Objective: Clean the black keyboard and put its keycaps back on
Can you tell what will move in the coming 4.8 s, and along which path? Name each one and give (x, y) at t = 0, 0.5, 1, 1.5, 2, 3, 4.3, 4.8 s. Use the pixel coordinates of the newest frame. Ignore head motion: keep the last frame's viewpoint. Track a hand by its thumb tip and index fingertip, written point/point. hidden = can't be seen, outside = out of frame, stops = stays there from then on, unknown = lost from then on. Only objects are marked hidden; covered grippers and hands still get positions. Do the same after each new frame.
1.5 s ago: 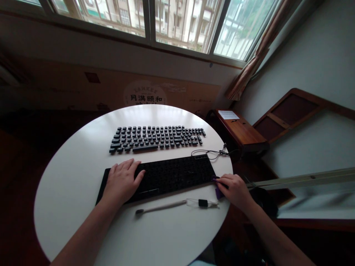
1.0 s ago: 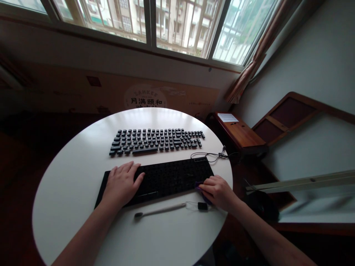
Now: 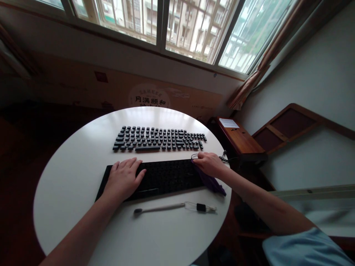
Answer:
purple cleaning cloth: (211, 183) (211, 180) (214, 189) (221, 182) (241, 176) (193, 165) (220, 182) (196, 179)
right hand: (194, 163)/(194, 163) (194, 160)/(193, 159) (199, 177)/(203, 180) (223, 168)/(224, 173) (247, 156)/(247, 155) (199, 164)/(193, 163) (213, 168)/(213, 167) (198, 184)/(194, 184)

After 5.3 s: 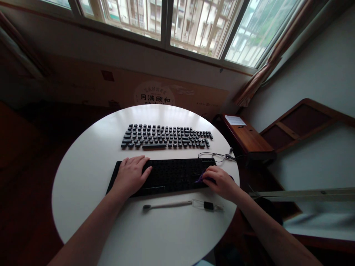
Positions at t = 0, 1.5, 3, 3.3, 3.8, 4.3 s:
purple cleaning cloth: (201, 179) (205, 176) (279, 211) (268, 219) (255, 208) (201, 177)
right hand: (204, 179)/(202, 180) (191, 167)/(189, 166) (290, 189)/(292, 191) (264, 197)/(268, 196) (248, 194)/(249, 189) (204, 180)/(198, 178)

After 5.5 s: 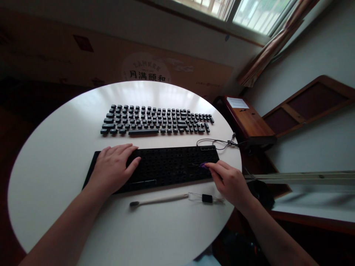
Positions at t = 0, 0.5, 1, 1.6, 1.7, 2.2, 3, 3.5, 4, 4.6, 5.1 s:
purple cleaning cloth: (205, 166) (202, 178) (194, 171) (195, 172) (196, 176) (214, 174) (214, 179) (210, 178) (207, 172) (232, 179) (191, 175)
right hand: (209, 171)/(203, 167) (207, 181)/(201, 177) (199, 176)/(194, 173) (199, 179)/(199, 181) (199, 181)/(201, 185) (220, 180)/(213, 179) (206, 186)/(198, 181) (216, 184)/(207, 179) (210, 179)/(205, 175) (230, 171)/(224, 168) (197, 175)/(190, 175)

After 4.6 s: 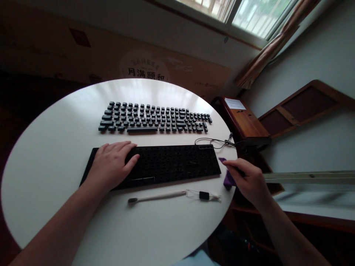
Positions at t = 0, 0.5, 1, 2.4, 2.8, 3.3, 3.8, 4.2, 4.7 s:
purple cleaning cloth: (229, 177) (189, 173) (192, 178) (172, 184) (153, 186) (195, 171) (232, 187) (230, 191) (175, 179)
black wire keycap puller: (204, 196) (204, 196) (204, 196) (204, 196) (204, 196) (204, 196) (207, 198) (210, 213) (167, 216)
left hand: (137, 155)/(135, 145) (137, 155)/(135, 146) (137, 155)/(136, 147) (138, 156)/(137, 147) (138, 156)/(136, 147) (136, 154)/(135, 144) (200, 201)/(200, 199) (205, 212)/(204, 213) (162, 220)/(165, 202)
right hand: (226, 169)/(220, 166) (195, 173)/(188, 173) (197, 175)/(191, 178) (183, 189)/(172, 184) (163, 192)/(156, 191) (193, 171)/(180, 169) (229, 178)/(216, 171) (226, 181)/(213, 175) (180, 185)/(176, 184)

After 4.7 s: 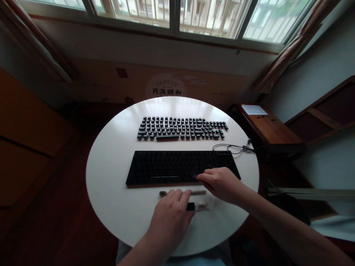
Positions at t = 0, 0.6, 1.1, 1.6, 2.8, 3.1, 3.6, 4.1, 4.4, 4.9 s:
purple cleaning cloth: (196, 176) (210, 179) (201, 173) (201, 176) (207, 178) (205, 179) (200, 179) (180, 180) (179, 180) (170, 180)
left hand: (187, 209)/(189, 195) (154, 175)/(151, 155) (155, 174)/(151, 155) (155, 174)/(151, 155) (137, 163)/(141, 157) (137, 163)/(141, 157) (138, 163)/(141, 157) (138, 163)/(142, 158) (137, 164)/(142, 158) (111, 158)/(121, 156)
right hand: (201, 181)/(197, 180) (198, 183)/(195, 185) (206, 178)/(203, 176) (203, 181)/(203, 184) (207, 184)/(204, 181) (206, 185)/(201, 181) (203, 186)/(197, 182) (186, 188)/(180, 184) (184, 187)/(179, 186) (176, 186)/(172, 185)

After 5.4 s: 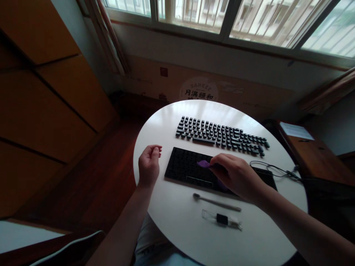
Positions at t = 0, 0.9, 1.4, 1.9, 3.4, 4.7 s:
purple cleaning cloth: (214, 171) (144, 173) (164, 155) (147, 168) (203, 164) (168, 120)
left hand: (158, 148)/(162, 149) (124, 150)/(123, 152) (161, 152)/(162, 154) (178, 154)/(180, 152) (245, 175)/(243, 169) (155, 107)/(158, 99)
right hand: (213, 168)/(212, 169) (246, 167)/(239, 157) unknown

